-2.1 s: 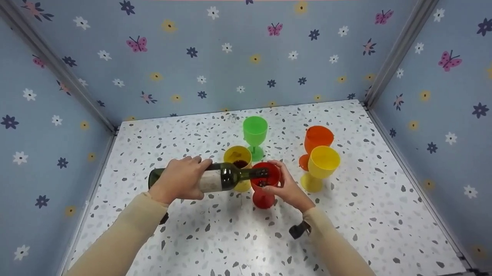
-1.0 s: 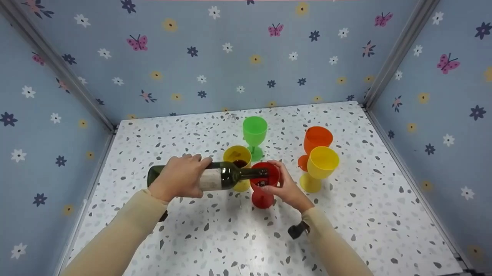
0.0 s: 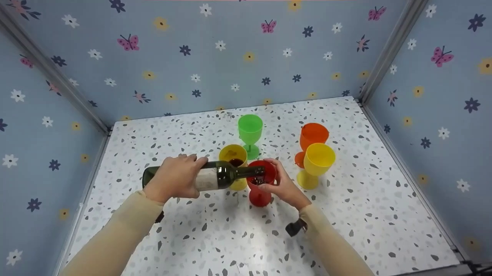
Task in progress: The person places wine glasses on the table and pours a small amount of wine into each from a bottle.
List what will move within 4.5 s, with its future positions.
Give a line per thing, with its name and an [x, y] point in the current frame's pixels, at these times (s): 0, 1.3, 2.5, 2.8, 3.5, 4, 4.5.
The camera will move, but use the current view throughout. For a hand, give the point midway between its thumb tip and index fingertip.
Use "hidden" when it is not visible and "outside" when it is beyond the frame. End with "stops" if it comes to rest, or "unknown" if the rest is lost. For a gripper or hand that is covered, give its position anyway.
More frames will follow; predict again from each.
green wine bottle: [205, 176] [205, 176] [195, 192] [189, 196] [194, 199] stops
red plastic wine glass: [261, 182] [260, 182] [261, 182] [260, 181] [260, 181] [260, 178] [261, 172]
left hand: [196, 175] [197, 175] [189, 189] [183, 193] [191, 197] stops

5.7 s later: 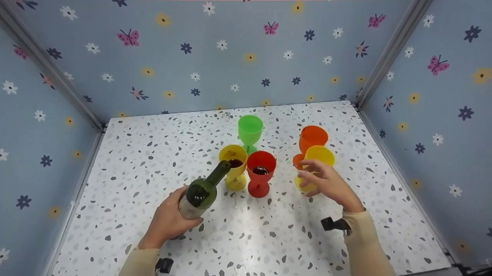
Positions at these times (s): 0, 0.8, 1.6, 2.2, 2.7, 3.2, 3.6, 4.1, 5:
green wine bottle: [195, 200] [194, 202] [209, 197] [227, 189] [235, 187] [238, 187] [242, 184] [242, 182] [245, 188]
yellow plastic wine glass: [315, 167] [316, 167] [304, 174] [302, 175] stops
left hand: [192, 200] [192, 201] [206, 196] [222, 189] [230, 185] [232, 183] [233, 181] [233, 181] [236, 189]
right hand: [295, 164] [315, 151] [301, 160] [297, 161] stops

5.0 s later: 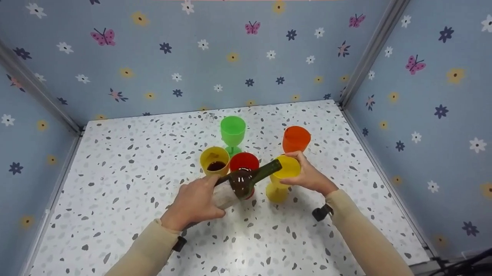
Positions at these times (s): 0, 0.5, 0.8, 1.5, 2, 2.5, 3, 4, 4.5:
green wine bottle: [228, 191] [228, 190] [225, 187] [219, 180] [220, 175] [221, 171] [223, 170] stops
left hand: [218, 193] [217, 191] [216, 186] [211, 177] [212, 170] [212, 166] [215, 166] [222, 166] [221, 165]

